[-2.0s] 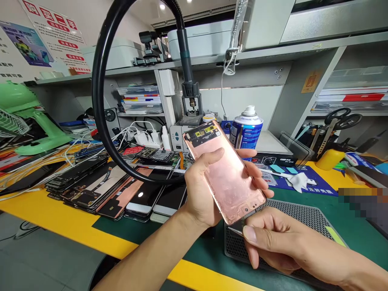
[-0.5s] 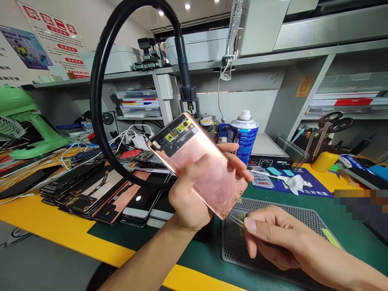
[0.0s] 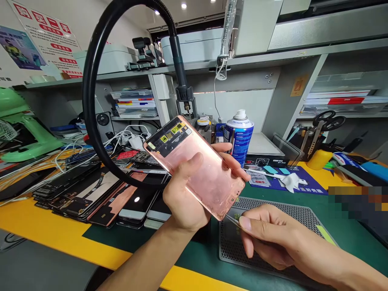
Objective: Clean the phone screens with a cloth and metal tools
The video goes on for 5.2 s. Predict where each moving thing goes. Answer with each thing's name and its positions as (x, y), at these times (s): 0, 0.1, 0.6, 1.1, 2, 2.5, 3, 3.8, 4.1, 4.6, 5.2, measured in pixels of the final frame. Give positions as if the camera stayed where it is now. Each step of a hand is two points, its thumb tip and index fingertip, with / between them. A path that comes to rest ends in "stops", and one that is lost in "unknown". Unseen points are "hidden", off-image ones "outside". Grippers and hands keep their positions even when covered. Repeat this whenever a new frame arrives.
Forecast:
copper-backed phone screen: (195, 168) (195, 168) (192, 167) (179, 163) (186, 163) (186, 163) (188, 163) (188, 163) (188, 163) (191, 164) (196, 166)
metal tweezers: (243, 227) (244, 227) (244, 225) (246, 219) (244, 214) (244, 213) (245, 214) (242, 219) (242, 220) (243, 217) (253, 208)
left hand: (199, 154)/(231, 148) (197, 153)/(229, 148) (196, 153)/(226, 146) (195, 157)/(213, 144) (184, 159)/(217, 140) (184, 159)/(218, 142) (184, 157)/(219, 142) (185, 156)/(217, 142) (185, 156)/(217, 141) (187, 156)/(220, 143) (189, 150)/(220, 141)
right hand: (238, 219)/(252, 256) (239, 219)/(252, 257) (239, 217)/(253, 254) (238, 200)/(236, 234) (239, 201)/(241, 234) (238, 202)/(240, 231) (239, 200)/(240, 232) (238, 204)/(239, 239) (237, 205)/(237, 241) (237, 202)/(240, 235) (247, 193)/(249, 224)

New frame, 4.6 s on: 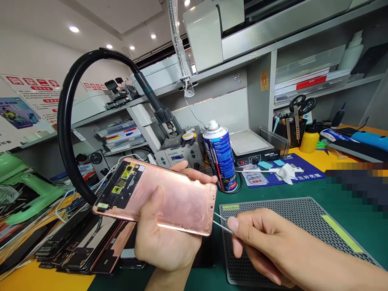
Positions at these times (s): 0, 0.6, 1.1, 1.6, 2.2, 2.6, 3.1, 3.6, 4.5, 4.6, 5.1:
copper-backed phone screen: (158, 197) (166, 196) (177, 196) (180, 196) (185, 195) (188, 195) (189, 195) (190, 196) (201, 196) stops
metal tweezers: (235, 231) (240, 220) (240, 223) (241, 221) (242, 218) (241, 222) (239, 229) (239, 229) (248, 211) stops
left hand: (156, 188)/(185, 167) (158, 181)/(186, 165) (161, 177)/(191, 165) (166, 175)/(195, 164) (170, 173)/(197, 164) (175, 172)/(200, 164) (176, 172)/(200, 165) (176, 172)/(201, 165) (190, 171)/(212, 169) stops
right hand: (226, 217)/(236, 253) (230, 206)/(242, 238) (228, 213)/(243, 247) (230, 211)/(246, 245) (231, 209)/(248, 242) (231, 212)/(247, 249) (227, 218)/(247, 255) (227, 216)/(247, 253) (236, 199)/(251, 238) (236, 199)/(251, 236) (236, 199)/(251, 234)

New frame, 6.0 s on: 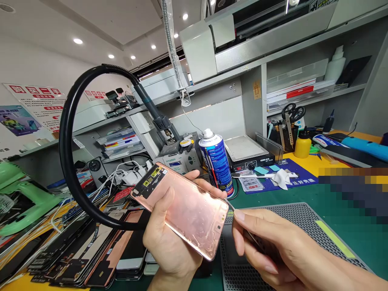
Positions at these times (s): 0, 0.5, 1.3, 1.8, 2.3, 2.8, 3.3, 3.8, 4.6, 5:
metal tweezers: (248, 229) (247, 228) (247, 227) (247, 226) (247, 225) (248, 225) (249, 222) (259, 204) stops
left hand: (169, 189)/(196, 175) (169, 190)/(196, 176) (170, 193)/(195, 179) (170, 196)/(195, 178) (170, 194)/(196, 179) (171, 197)/(195, 181) (168, 198)/(194, 181) (166, 196)/(198, 183) (173, 192)/(207, 183) (176, 192)/(210, 184)
right hand: (231, 209)/(239, 250) (232, 208)/(243, 250) (230, 207)/(247, 247) (233, 206)/(251, 246) (233, 204)/(249, 243) (233, 203)/(249, 242) (235, 200)/(247, 237) (232, 200)/(249, 222) (238, 213)/(255, 224) (239, 217)/(255, 224)

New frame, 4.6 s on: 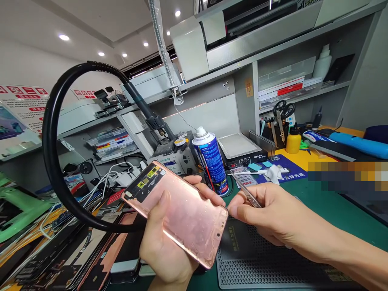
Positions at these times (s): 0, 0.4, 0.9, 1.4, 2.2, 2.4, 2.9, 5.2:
copper-backed phone screen: (176, 213) (178, 213) (179, 213) (176, 212) (190, 209) (196, 186) (194, 191) (242, 218)
metal tweezers: (250, 199) (250, 199) (250, 200) (252, 193) (251, 202) (254, 193) (250, 200) (284, 162)
left hand: (165, 192)/(198, 182) (168, 192)/(201, 183) (172, 194)/(205, 182) (168, 191)/(198, 182) (188, 188)/(206, 177) (201, 184)/(207, 176) (207, 187)/(217, 190) unknown
right hand: (231, 209)/(247, 220) (232, 213)/(247, 219) (233, 213)/(251, 218) (230, 198)/(245, 212) (223, 207)/(245, 221) (226, 194)/(241, 210) (224, 199)/(252, 219) (259, 160)/(284, 183)

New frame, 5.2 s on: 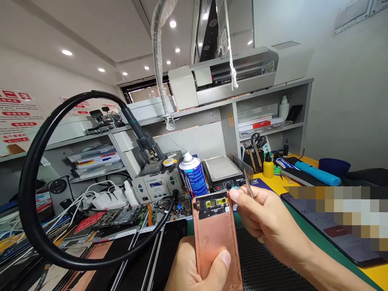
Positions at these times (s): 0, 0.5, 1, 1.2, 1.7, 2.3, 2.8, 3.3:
copper-backed phone screen: (216, 245) (218, 246) (212, 242) (204, 232) (183, 214) (178, 227) (177, 229) (178, 232)
metal tweezers: (250, 192) (254, 191) (250, 195) (246, 196) (238, 205) (248, 202) (246, 203) (240, 201)
right hand: (231, 190)/(251, 210) (233, 193)/(239, 206) (229, 200)/(248, 209) (228, 203)/(247, 211) (220, 206)/(241, 221) (222, 203)/(223, 206) (225, 201)/(229, 216) (225, 203)/(253, 216)

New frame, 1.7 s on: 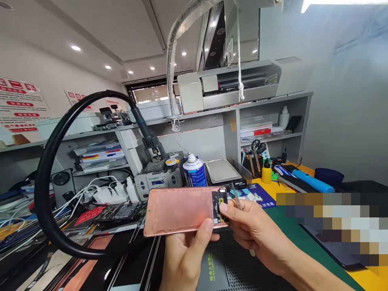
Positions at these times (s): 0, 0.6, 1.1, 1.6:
copper-backed phone screen: (187, 210) (182, 221) (181, 224) (182, 226)
metal tweezers: (238, 205) (247, 202) (246, 203) (240, 201)
left hand: (211, 221)/(211, 213) (200, 224)/(193, 204) (200, 226)/(193, 204) (200, 231)/(192, 208)
right hand: (221, 205)/(240, 220) (224, 202)/(224, 206) (226, 201)/(229, 215) (227, 202)/(251, 216)

